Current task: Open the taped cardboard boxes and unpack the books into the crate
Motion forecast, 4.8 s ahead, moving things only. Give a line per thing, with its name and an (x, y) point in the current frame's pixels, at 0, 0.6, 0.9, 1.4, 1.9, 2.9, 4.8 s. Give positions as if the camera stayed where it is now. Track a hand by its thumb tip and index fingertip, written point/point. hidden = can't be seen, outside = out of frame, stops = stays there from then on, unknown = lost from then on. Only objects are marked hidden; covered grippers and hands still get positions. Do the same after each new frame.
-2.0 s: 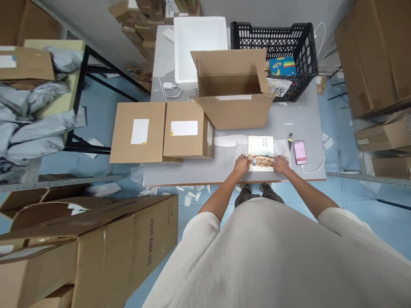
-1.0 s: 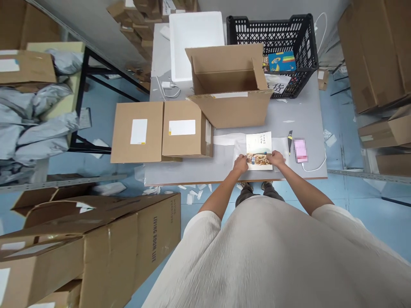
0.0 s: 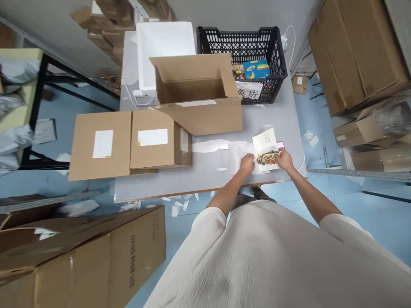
white illustrated book: (266, 151) (264, 149) (253, 150) (245, 154) (242, 158) (242, 158) (245, 154)
translucent plastic wrapping: (240, 156) (234, 159) (225, 158) (227, 158) (228, 157) (204, 87) (206, 97)
left hand: (253, 162)/(254, 159) (247, 162)/(248, 159) (225, 159)/(229, 157) (222, 165)/(226, 161) (220, 161)/(228, 158) (189, 77)/(192, 82) (240, 166)/(242, 159)
right hand: (276, 154)/(275, 151) (272, 153)/(273, 151) (261, 154)/(262, 152) (253, 155)/(254, 150) (230, 160)/(225, 158) (205, 82)/(201, 82) (254, 161)/(252, 155)

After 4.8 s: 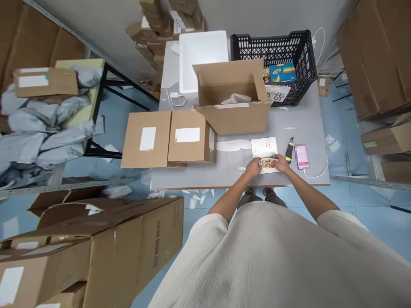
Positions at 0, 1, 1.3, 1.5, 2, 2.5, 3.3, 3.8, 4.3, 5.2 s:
white illustrated book: (265, 154) (260, 154) (249, 153) (242, 155) (245, 157) (243, 159) (271, 152) (255, 159) stops
left hand: (259, 166)/(262, 159) (266, 163)/(264, 156) (246, 161)/(248, 157) (234, 163)/(237, 158) (236, 167)/(236, 160) (240, 172)/(238, 163) (265, 157)/(266, 156) (248, 162)/(247, 161) (248, 166)/(244, 164) (250, 167)/(245, 161)
right hand: (273, 162)/(272, 156) (268, 151)/(270, 151) (255, 152)/(256, 154) (254, 158)/(255, 159) (261, 166)/(260, 162) (254, 166)/(256, 163) (273, 159)/(276, 158) (265, 168)/(263, 164) (265, 167)/(266, 161) (265, 168)/(267, 169)

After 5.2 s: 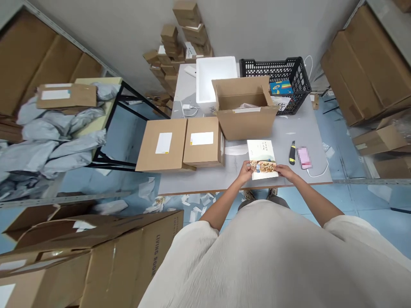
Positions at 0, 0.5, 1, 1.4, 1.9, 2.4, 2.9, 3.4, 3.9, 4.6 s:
white illustrated book: (262, 159) (285, 148) (295, 112) (284, 98) (278, 89) stops
translucent plastic wrapping: (247, 106) (247, 106) (247, 106) (247, 106) (247, 106) (247, 106) (247, 106) (247, 106) (247, 110) (295, 105)
open cardboard box: (245, 109) (245, 109) (245, 109) (245, 109) (245, 109) (245, 109) (245, 109) (244, 110) (246, 112) (296, 104)
left hand: (259, 167)/(253, 162) (278, 156)/(272, 151) (286, 128)/(282, 123) (280, 108)/(275, 107) (280, 102)/(272, 94) (282, 110)/(281, 103) (264, 120)/(264, 118) (221, 124)/(213, 116) (226, 117)/(222, 122) (267, 120)/(261, 112)
right hand: (272, 168)/(274, 170) (296, 157)/(298, 158) (308, 124)/(308, 122) (298, 103)/(300, 103) (295, 99)/(297, 95) (286, 109)/(287, 107) (276, 118)/(274, 114) (270, 119)/(269, 111) (273, 115)/(277, 117) (329, 113)/(324, 113)

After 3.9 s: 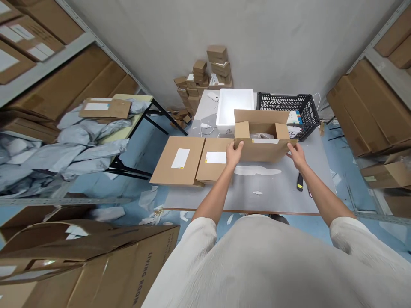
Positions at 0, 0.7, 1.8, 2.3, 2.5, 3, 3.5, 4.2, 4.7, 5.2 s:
translucent plastic wrapping: (263, 136) (307, 136) (394, 165) hidden hidden hidden hidden hidden hidden hidden
open cardboard box: (261, 138) (308, 136) (396, 168) (353, 191) (353, 191) hidden hidden hidden hidden hidden
small taped cardboard box with labels: (215, 160) (215, 160) (215, 160) (215, 160) (215, 160) (215, 160) (215, 160) (221, 160) (223, 159) (247, 160)
left hand: (243, 141)/(239, 144) (281, 147)/(276, 140) (355, 159)/(359, 140) (334, 162)/(339, 142) (326, 162)/(329, 145) (295, 164)/(296, 151) (257, 166)/(258, 155) (213, 172)/(213, 160) (214, 173)/(212, 163) (238, 177)/(238, 166)
right hand: (286, 143)/(289, 144) (339, 147)/(334, 145) outside (380, 181)/(379, 178) (363, 176)/(361, 173) (326, 167)/(323, 164) (284, 164)/(282, 162) (233, 173)/(232, 170) (231, 172)/(231, 169) (256, 172)/(257, 171)

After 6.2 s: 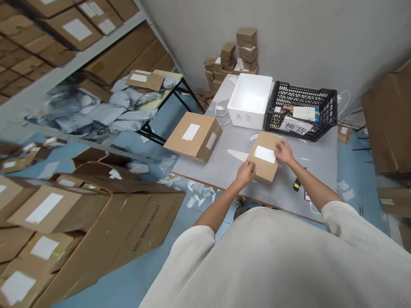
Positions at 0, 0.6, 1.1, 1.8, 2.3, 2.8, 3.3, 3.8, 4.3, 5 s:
small taped cardboard box with labels: (265, 157) (264, 157) (259, 162) (261, 165) (264, 159) (263, 162) (263, 161) (264, 156) (262, 163) (267, 154)
left hand: (253, 172)/(255, 167) (247, 166)/(249, 162) (240, 160)/(245, 151) (244, 150)/(241, 140) (242, 152)/(241, 149) (242, 159)/(242, 150) (245, 145)/(242, 136) (244, 145)/(240, 138) (244, 158)/(242, 149) (248, 142)/(244, 137)
right hand: (276, 152)/(276, 147) (282, 151)/(282, 149) (281, 172)/(281, 171) (280, 159)/(288, 155) (287, 163)/(290, 164) (282, 169)/(285, 162) (284, 159)/(292, 154) (284, 161)/(291, 156) (278, 169)/(287, 161) (289, 154)/(297, 152)

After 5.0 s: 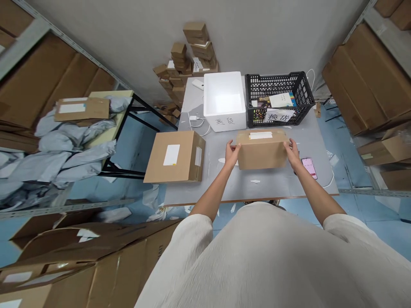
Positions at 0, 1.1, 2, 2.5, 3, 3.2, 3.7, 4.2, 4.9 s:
small taped cardboard box with labels: (261, 149) (264, 152) (237, 146) (263, 146) (273, 146) (265, 144) (244, 146) (250, 152) (260, 156)
left hand: (240, 144)/(233, 140) (271, 159)/(276, 151) (223, 148)/(222, 139) (251, 149)/(251, 139) (268, 151)/(277, 145) (277, 151)/(280, 144) (233, 149)/(230, 139) (235, 161)/(228, 152) (259, 164)/(257, 155)
right hand: (284, 143)/(288, 139) (284, 150)/(283, 149) (246, 150)/(252, 138) (274, 148)/(281, 133) (293, 143)/(294, 139) (291, 140)/(288, 137) (265, 152)/(268, 148) (270, 157)/(272, 151) (289, 162)/(287, 160)

